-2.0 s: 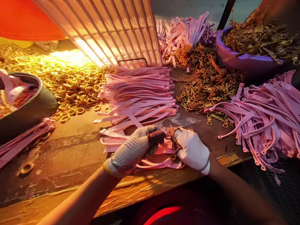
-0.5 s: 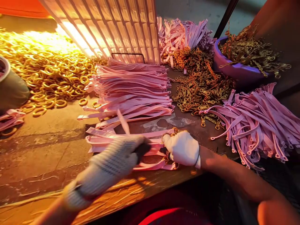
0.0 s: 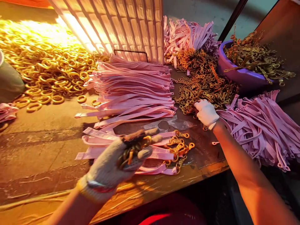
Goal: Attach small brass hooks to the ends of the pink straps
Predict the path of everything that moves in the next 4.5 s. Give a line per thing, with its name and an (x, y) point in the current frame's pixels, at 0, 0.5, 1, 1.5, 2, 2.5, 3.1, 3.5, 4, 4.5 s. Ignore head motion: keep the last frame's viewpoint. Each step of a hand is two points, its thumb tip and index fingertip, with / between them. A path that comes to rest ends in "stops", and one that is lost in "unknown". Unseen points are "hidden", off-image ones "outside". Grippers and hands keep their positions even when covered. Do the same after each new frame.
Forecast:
bunch of brass rings: (130, 154) (145, 161) (139, 158) (132, 154) hidden hidden hidden (152, 130) hidden hidden
pink strap: hidden hidden hidden hidden hidden hidden (135, 107) (134, 107) (152, 119) (157, 122)
brass hook: (195, 109) (185, 118) (163, 137) (162, 128) (162, 135) (179, 127) (172, 129) (178, 123) (168, 138) (170, 146)
left hand: (144, 135)/(153, 134) (162, 140)/(167, 135) (159, 144)/(160, 138) (144, 131)/(155, 133) (160, 138)/(157, 146) (161, 115)/(161, 120) (167, 109)/(168, 109) (166, 114)/(163, 121) (175, 145)/(166, 155) (169, 152)/(169, 157)

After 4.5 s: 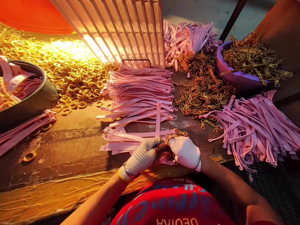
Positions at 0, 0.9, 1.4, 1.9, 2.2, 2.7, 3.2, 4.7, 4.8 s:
bunch of brass rings: hidden (141, 149) (153, 155) (147, 168) hidden hidden hidden hidden hidden
pink strap: hidden (142, 118) (142, 118) (142, 118) (142, 118) (142, 118) (143, 118) (156, 134) (155, 134)
brass hook: hidden (191, 111) (186, 113) (166, 141) (164, 144) (170, 139) (176, 134) (173, 155) (169, 155)
left hand: (167, 146)/(168, 151) (153, 136)/(160, 130) (163, 138)/(167, 128) (163, 150)/(167, 146) (162, 148)/(159, 155) (162, 129)/(164, 129) (167, 132)/(168, 136) (163, 165)/(171, 161) (159, 169)/(166, 163)
right hand: (173, 149)/(171, 147) (193, 114)/(190, 111) (185, 112)/(182, 110) (162, 149)/(163, 135) (164, 155)/(164, 146) unknown

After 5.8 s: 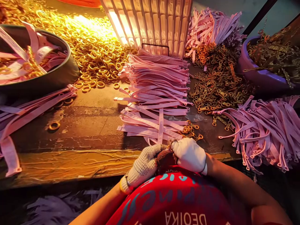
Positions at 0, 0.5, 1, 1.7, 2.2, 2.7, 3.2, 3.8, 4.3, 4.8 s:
bunch of brass rings: hidden hidden (145, 138) (163, 149) hidden hidden hidden (166, 131) (163, 133) (160, 135)
pink strap: (161, 126) (164, 121) hidden hidden hidden hidden hidden hidden hidden hidden
pink strap: hidden hidden hidden (152, 117) (152, 117) (152, 117) (148, 113) (144, 114) (151, 118) (150, 120)
brass hook: (171, 146) (178, 142) hidden hidden hidden hidden hidden hidden hidden hidden
brass hook: hidden hidden (201, 111) (180, 127) (179, 137) (179, 142) (187, 127) (183, 124) (176, 130) (175, 135)
left hand: (169, 153)/(170, 157) (172, 145)/(171, 148) (155, 122)/(165, 122) (175, 133)/(175, 128) (176, 136)/(173, 140) (179, 140)/(172, 147) (183, 121)/(181, 125) (181, 119)/(176, 126) (177, 136)/(173, 140) (178, 139)/(173, 144)
right hand: (177, 152)/(175, 152) (179, 144)/(183, 146) (203, 117)/(200, 114) (185, 131)/(179, 128) (178, 143)/(173, 133) (176, 147)/(182, 143) (189, 133)/(185, 130) (190, 134)/(184, 128) (182, 133)/(180, 133) (181, 143)/(176, 138)

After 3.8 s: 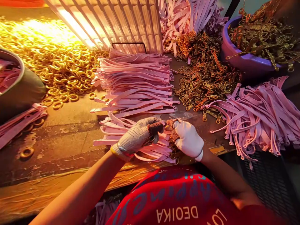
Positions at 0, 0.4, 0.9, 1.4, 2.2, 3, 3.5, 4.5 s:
bunch of brass rings: (150, 139) (147, 141) (144, 144) (141, 147) (157, 150) (153, 148) hidden hidden
pink strap: (123, 124) (134, 126) (133, 128) hidden hidden hidden hidden hidden
brass hook: (170, 126) (164, 133) (164, 139) hidden hidden hidden hidden hidden
brass hook: hidden hidden hidden (180, 113) hidden (167, 135) (175, 122) (163, 134)
left hand: (165, 122)/(161, 130) (164, 141)/(160, 145) (164, 145)/(160, 150) (151, 129)/(156, 124) (164, 141)/(160, 121) (166, 131)/(160, 139) unknown
right hand: (179, 136)/(172, 130) (170, 136)/(169, 136) (171, 146)/(166, 141) (182, 121)/(179, 116) unknown

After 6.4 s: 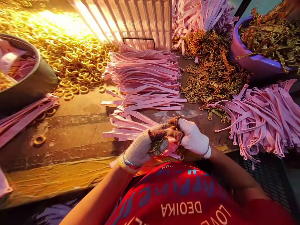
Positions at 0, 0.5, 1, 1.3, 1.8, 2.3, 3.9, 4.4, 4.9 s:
bunch of brass rings: (158, 147) (154, 157) (159, 156) hidden hidden hidden hidden (142, 131) (153, 128)
pink strap: hidden hidden hidden hidden (146, 103) (147, 101) (147, 120) hidden hidden
brass hook: (173, 128) (169, 135) (173, 140) (174, 136) (186, 122) (187, 120) (175, 132) hidden hidden
brass hook: hidden hidden hidden hidden hidden hidden hidden (191, 93) (178, 107)
left hand: (170, 131)/(177, 127) (172, 142)/(172, 148) (178, 142)/(178, 145) (175, 137)/(172, 133) (183, 108)/(185, 107) (183, 104)/(181, 107) unknown
right hand: (172, 134)/(166, 125) (173, 142)/(165, 132) (174, 147)/(176, 140) (173, 146)/(178, 138) (187, 127)/(185, 129) (190, 128)/(183, 122) (178, 140)/(177, 136) (194, 97)/(190, 100) (181, 117)/(175, 112)

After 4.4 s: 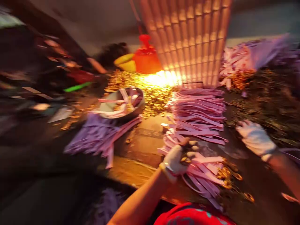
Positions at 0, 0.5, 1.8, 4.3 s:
bunch of brass rings: (186, 156) (196, 157) (198, 182) (188, 172)
brass hook: (237, 126) (222, 142) (215, 168) hidden
left hand: (190, 140)/(194, 146) (199, 151)/(199, 144) (213, 174)/(217, 168) (196, 159)/(199, 164)
right hand: (241, 131)/(235, 134) (225, 153)/(218, 145) (215, 166)/(215, 154) (214, 167)/(213, 161)

